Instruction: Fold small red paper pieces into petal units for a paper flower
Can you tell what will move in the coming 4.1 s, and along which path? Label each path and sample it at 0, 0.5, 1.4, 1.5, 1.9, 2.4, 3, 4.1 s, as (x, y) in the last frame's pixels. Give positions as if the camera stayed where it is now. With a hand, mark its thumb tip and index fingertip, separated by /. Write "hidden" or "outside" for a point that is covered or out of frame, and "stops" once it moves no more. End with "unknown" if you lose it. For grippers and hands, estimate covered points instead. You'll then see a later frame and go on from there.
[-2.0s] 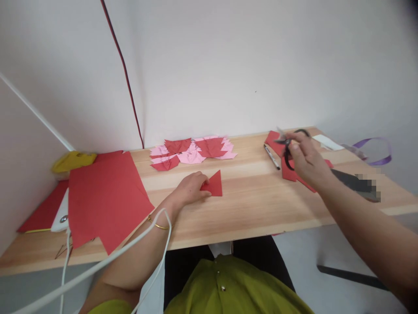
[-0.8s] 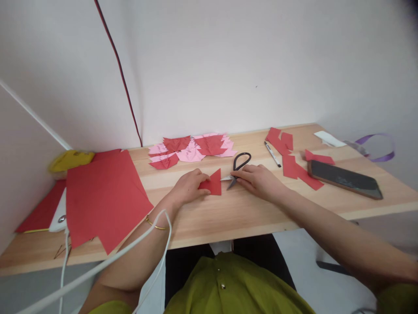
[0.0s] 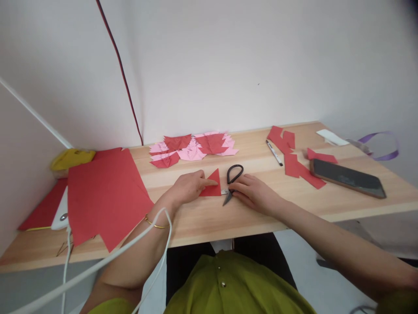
black-handled scissors: (234, 186) (235, 188) (235, 191) (232, 190) (230, 190) (229, 191) (221, 191) (212, 208)
right hand: (235, 193)/(229, 190) (235, 197)/(229, 195) (232, 199)/(231, 200) (230, 199)/(229, 199) (227, 200)/(227, 200) (227, 200)/(226, 201) (220, 200)/(219, 201) (212, 221)/(214, 222)

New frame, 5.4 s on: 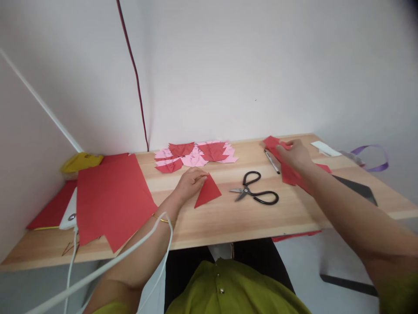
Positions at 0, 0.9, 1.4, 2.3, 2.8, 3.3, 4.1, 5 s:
black-handled scissors: (253, 190) (253, 190) (253, 190) (253, 190) (253, 190) (253, 190) (256, 173) (223, 187)
small red paper triangle: (208, 191) (206, 192) (210, 210) (208, 179) (207, 179) (203, 178) (202, 180) (201, 183)
left hand: (206, 178)/(209, 176) (203, 177)/(205, 174) (205, 172)/(207, 175) (197, 167)/(194, 171) (205, 171)/(204, 170) (201, 169)/(200, 168) (203, 171)/(200, 170) (203, 174)/(201, 172)
right hand: (277, 145)/(283, 144) (212, 209)/(206, 187) (213, 212)/(205, 207) (212, 176)/(216, 179) (212, 176)/(218, 180) (215, 179)/(216, 185) (251, 172)/(242, 161) (216, 188)/(207, 186)

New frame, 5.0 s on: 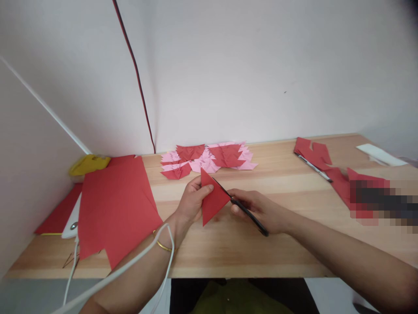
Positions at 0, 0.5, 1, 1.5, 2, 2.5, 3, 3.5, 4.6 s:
black-handled scissors: (242, 208) (241, 208) (239, 206) (241, 208) (240, 209) (241, 210) (242, 212) (244, 215) (307, 182)
small red paper triangle: (212, 199) (213, 198) (216, 202) (217, 205) (218, 208) (218, 209) (219, 212) (218, 213) (218, 189)
left hand: (216, 187)/(213, 184) (216, 189)/(213, 184) (216, 184)/(216, 185) (217, 186)/(218, 187) (220, 188)/(221, 190) (221, 190)/(221, 193) (224, 193)/(224, 196) (226, 194)/(226, 199) (212, 178)/(212, 177)
right hand: (232, 209)/(220, 202) (231, 211)/(220, 203) (228, 213)/(221, 199) (230, 214)/(221, 199) (229, 219)/(220, 198) (228, 216)/(225, 206) (232, 219)/(227, 208) (230, 219)/(230, 212) (306, 187)/(302, 175)

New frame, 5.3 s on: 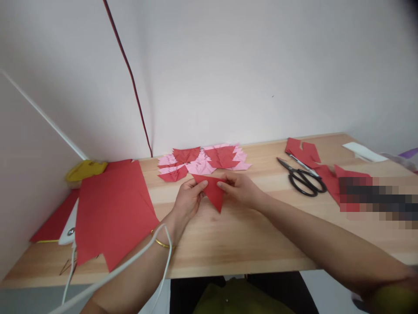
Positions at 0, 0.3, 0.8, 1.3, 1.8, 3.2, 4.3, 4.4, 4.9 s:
small red paper triangle: (213, 189) (212, 191) (212, 188) (215, 184) (217, 188) (214, 192) (220, 190) (220, 186) (220, 184)
left hand: (209, 182)/(209, 178) (209, 181)/(208, 181) (215, 185)/(214, 185) (216, 186)/(210, 197) (215, 188)/(216, 194) (215, 187)/(218, 191) (219, 194)/(222, 195) (219, 193)/(219, 188) (216, 188)/(216, 188)
right hand: (216, 183)/(217, 187) (222, 185)/(222, 193) (223, 184)/(222, 188) (226, 179)/(226, 185) (224, 188)/(219, 183) (227, 187)/(221, 192) (224, 187)/(222, 189) (225, 182)/(223, 185) (227, 179)/(224, 183)

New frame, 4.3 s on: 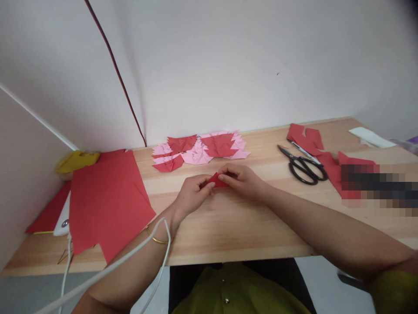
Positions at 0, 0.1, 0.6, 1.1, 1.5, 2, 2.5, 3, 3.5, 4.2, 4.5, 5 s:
small red paper triangle: (217, 181) (217, 176) (217, 174) (218, 174) (217, 175) (222, 176) (220, 176) (222, 176) (221, 181) (221, 180) (221, 178) (221, 192)
left hand: (215, 184)/(218, 185) (215, 183)/(215, 178) (212, 179)/(212, 178) (211, 177)/(212, 181) (211, 178)/(212, 180) (214, 179)/(216, 184) (215, 182)/(217, 180) (214, 180)/(217, 179) (214, 181)/(214, 189) (213, 180)/(211, 187) (212, 179)/(210, 186) (217, 185)/(218, 188)
right hand: (220, 177)/(219, 180) (222, 172)/(219, 175) (223, 168)/(221, 173) (223, 170)/(222, 173) (222, 172)/(221, 173) (220, 178)/(221, 178) (220, 177)/(221, 178) (221, 176)/(221, 178) (222, 177)/(224, 180) (225, 173)/(227, 177) (226, 172)/(229, 177) (221, 185)/(222, 189)

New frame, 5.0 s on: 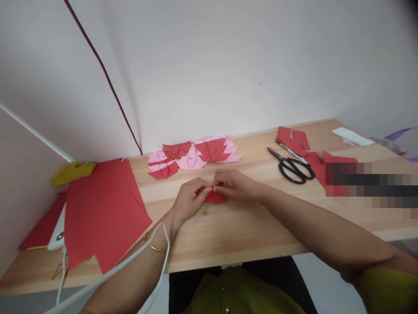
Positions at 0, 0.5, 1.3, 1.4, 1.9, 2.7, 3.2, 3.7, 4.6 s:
small red paper triangle: (215, 196) (214, 197) (209, 188) (213, 188) (214, 190) (205, 172) (206, 179) (212, 182) (207, 181)
left hand: (211, 189)/(212, 193) (212, 189)/(212, 193) (205, 180)/(203, 184) (209, 185)/(206, 188) (210, 189)/(212, 194) (205, 181)/(202, 181) (213, 188)/(213, 184) (200, 178)/(197, 182) (200, 177)/(199, 184)
right hand: (215, 189)/(217, 193) (216, 192)/(221, 197) (214, 180)/(219, 183) (216, 176)/(220, 178) (216, 186)/(219, 190) (214, 182)/(212, 175) (212, 185)/(210, 185) (215, 186)/(216, 187) (216, 179)/(221, 187)

